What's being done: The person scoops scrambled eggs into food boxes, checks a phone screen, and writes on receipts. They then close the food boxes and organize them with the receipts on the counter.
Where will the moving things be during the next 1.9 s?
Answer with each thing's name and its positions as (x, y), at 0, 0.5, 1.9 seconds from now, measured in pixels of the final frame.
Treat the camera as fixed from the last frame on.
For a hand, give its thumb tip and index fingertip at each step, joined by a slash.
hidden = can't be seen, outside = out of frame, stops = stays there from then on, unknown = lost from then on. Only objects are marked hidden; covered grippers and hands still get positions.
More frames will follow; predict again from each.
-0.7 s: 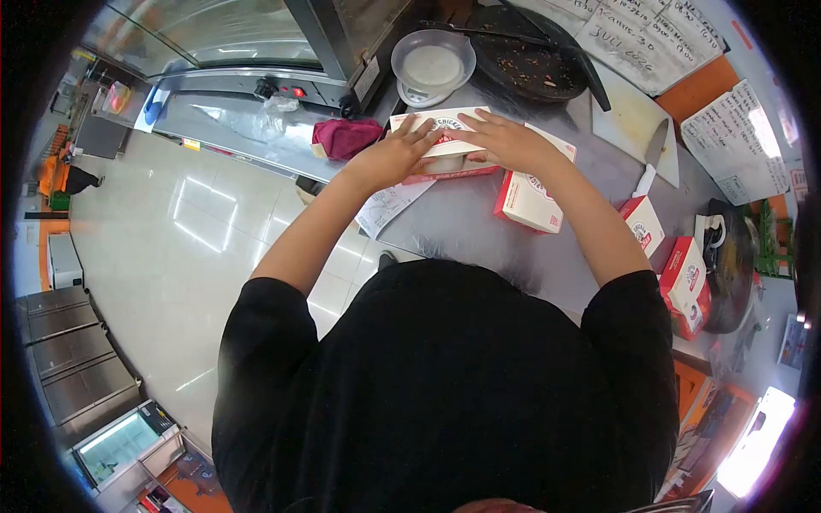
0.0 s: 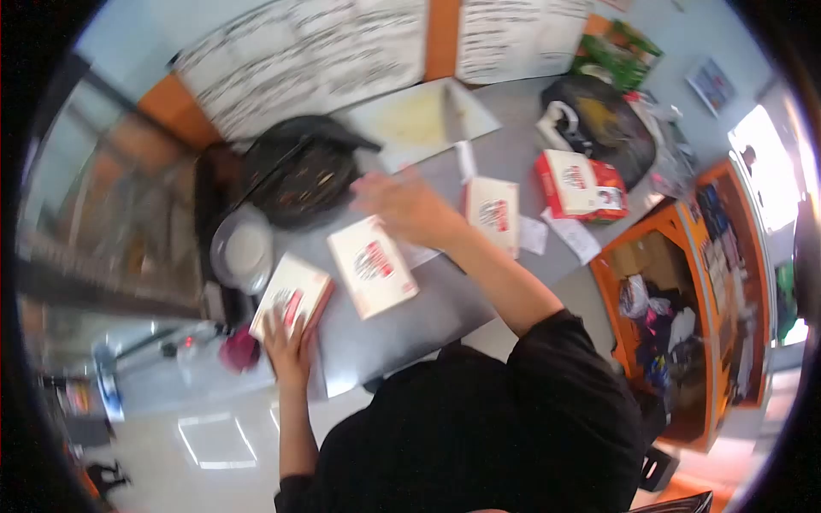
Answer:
right hand: (398, 219)/(380, 198) (582, 134)/(580, 140) (379, 271)/(357, 242)

